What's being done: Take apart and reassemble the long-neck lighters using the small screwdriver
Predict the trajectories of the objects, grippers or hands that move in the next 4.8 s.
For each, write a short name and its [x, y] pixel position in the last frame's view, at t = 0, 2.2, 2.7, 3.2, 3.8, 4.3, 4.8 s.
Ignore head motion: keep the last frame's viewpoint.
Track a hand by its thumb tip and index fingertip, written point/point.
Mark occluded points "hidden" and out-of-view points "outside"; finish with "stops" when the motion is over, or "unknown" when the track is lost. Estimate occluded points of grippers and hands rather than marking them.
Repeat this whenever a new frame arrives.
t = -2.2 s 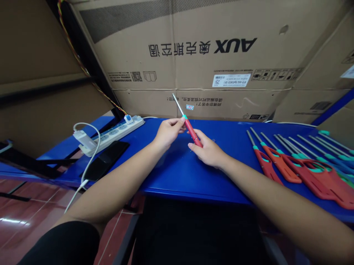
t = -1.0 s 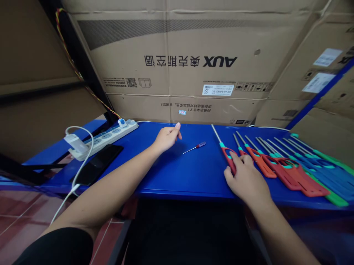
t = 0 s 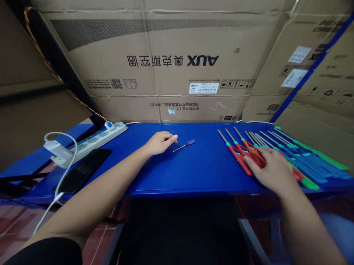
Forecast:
small screwdriver with purple handle: [186, 144] [186, 144] [186, 144] [186, 144] [186, 144] [167, 136] [169, 133]
red long-neck lighter: [244, 153] [244, 153] [244, 153] [244, 153] [199, 135] [195, 141] [213, 132]
orange long-neck lighter: [252, 152] [252, 152] [252, 152] [252, 152] [207, 131] [212, 132] [218, 132]
red long-neck lighter: [262, 157] [189, 148] [189, 148] [189, 148] [212, 142] [217, 139] [223, 134]
orange long-neck lighter: hidden [192, 152] [192, 152] [192, 152] [217, 145] [220, 141] [224, 134]
red long-neck lighter: [278, 164] [278, 164] [278, 164] [278, 164] [222, 144] [232, 136] [232, 136]
green long-neck lighter: [304, 179] [304, 179] [304, 179] [304, 179] [230, 143] [242, 139] [242, 139]

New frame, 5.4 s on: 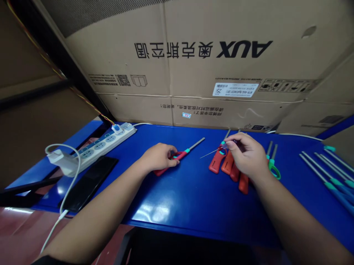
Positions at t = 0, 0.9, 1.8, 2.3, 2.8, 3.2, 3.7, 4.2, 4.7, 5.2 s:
small screwdriver with purple handle: [218, 149] [248, 140] [208, 153] [185, 151] hidden hidden hidden hidden hidden hidden
red long-neck lighter: [177, 158] [181, 153] [198, 164] [186, 166] [180, 173] [184, 171] [186, 169] [185, 170] [188, 170] [190, 168]
left hand: [178, 164]/[176, 156] [180, 160]/[179, 150] [181, 180]/[183, 165] [181, 179]/[181, 166] [184, 181]/[181, 171] [185, 176]/[185, 170] [187, 181]/[190, 158] [185, 183]/[187, 167] stops
right hand: [225, 143]/[223, 143] [239, 139]/[238, 140] [196, 153]/[200, 156] [175, 153]/[181, 155] [172, 159]/[184, 164] [174, 164]/[176, 163] [178, 164]/[174, 159] [180, 161]/[176, 158] [177, 160]/[180, 153] [177, 160]/[174, 155]

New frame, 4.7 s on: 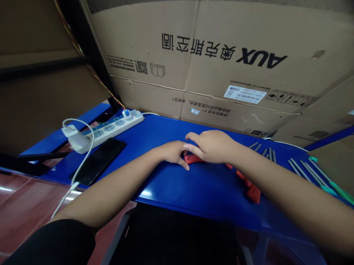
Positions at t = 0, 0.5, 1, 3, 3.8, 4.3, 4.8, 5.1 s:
right hand: [188, 148]/[189, 143] [188, 148]/[183, 144] [189, 148]/[185, 142] [191, 151]/[183, 147] [197, 147]/[190, 141] [201, 150]/[191, 144] [194, 151]/[189, 149] [197, 149]/[194, 149]

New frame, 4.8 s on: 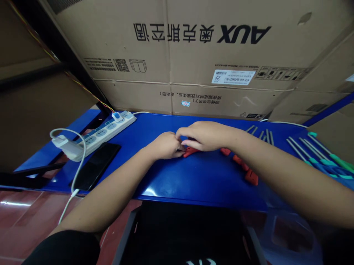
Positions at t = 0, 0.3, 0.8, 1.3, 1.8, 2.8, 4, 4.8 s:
red long-neck lighter: [192, 150] [193, 150] [193, 149] [193, 150] [202, 144] [191, 153] stops
right hand: [185, 144]/[181, 143] [188, 142]/[186, 141] [191, 143]/[181, 136] [192, 143]/[187, 141] [205, 131]/[201, 131] [189, 147]/[190, 146] stops

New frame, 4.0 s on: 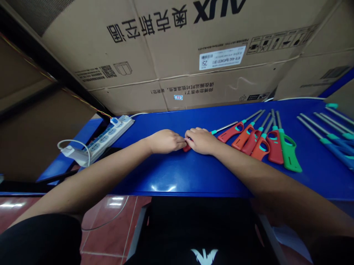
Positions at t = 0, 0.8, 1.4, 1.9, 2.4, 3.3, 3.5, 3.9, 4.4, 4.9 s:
small screwdriver with purple handle: hidden hidden [198, 128] [198, 131] [198, 130] [203, 125] [204, 127] [195, 133] [198, 139] [197, 144]
red long-neck lighter: [188, 147] [189, 147] [194, 144] [194, 136] [192, 135] [190, 135] [191, 135] [189, 133] [192, 131] [192, 132]
left hand: [181, 146]/[183, 147] [184, 146]/[185, 150] [188, 156]/[179, 143] [183, 144]/[183, 134] [184, 144]/[182, 131] [185, 147]/[182, 132] [185, 148]/[182, 133] [185, 148]/[181, 132] [182, 138]/[180, 125] [178, 138]/[181, 127]
right hand: [186, 139]/[186, 139] [186, 140]/[187, 140] [186, 131]/[190, 130] [195, 131]/[196, 128] [200, 129]/[200, 127] [209, 115]/[211, 120] [206, 121]/[207, 123] [199, 130]/[193, 130] [199, 137]/[197, 130] [196, 145]/[193, 137]

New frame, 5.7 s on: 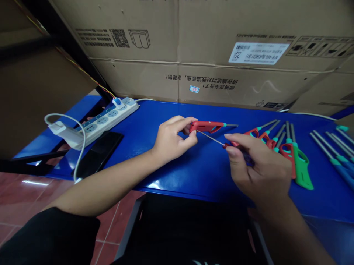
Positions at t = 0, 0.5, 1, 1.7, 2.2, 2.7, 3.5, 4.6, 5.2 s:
small screwdriver with purple handle: [227, 146] [227, 144] [227, 144] [221, 135] [214, 143] [189, 112] [222, 131] [237, 134] [306, 103]
red long-neck lighter: [210, 127] [205, 123] [202, 121] [205, 125] [212, 121] [202, 142] [199, 142] [188, 134] [186, 132]
red long-neck lighter: [253, 133] [253, 133] [253, 133] [253, 133] [253, 133] [253, 133] [253, 133] [253, 133] [284, 133]
left hand: [194, 132]/[199, 123] [192, 129]/[196, 121] [190, 128]/[195, 121] [199, 137]/[204, 129] [198, 135]/[209, 122] [185, 149]/[189, 144] [187, 148]/[188, 142] [185, 141]/[186, 132] [234, 144]/[230, 135]
right hand: [227, 149]/[226, 138] [226, 150]/[227, 134] [228, 143]/[227, 128] [201, 137]/[201, 139] [205, 136]/[202, 137] [189, 118]/[188, 117] [220, 134]/[217, 134] [239, 137]/[234, 135] [308, 96]/[305, 101]

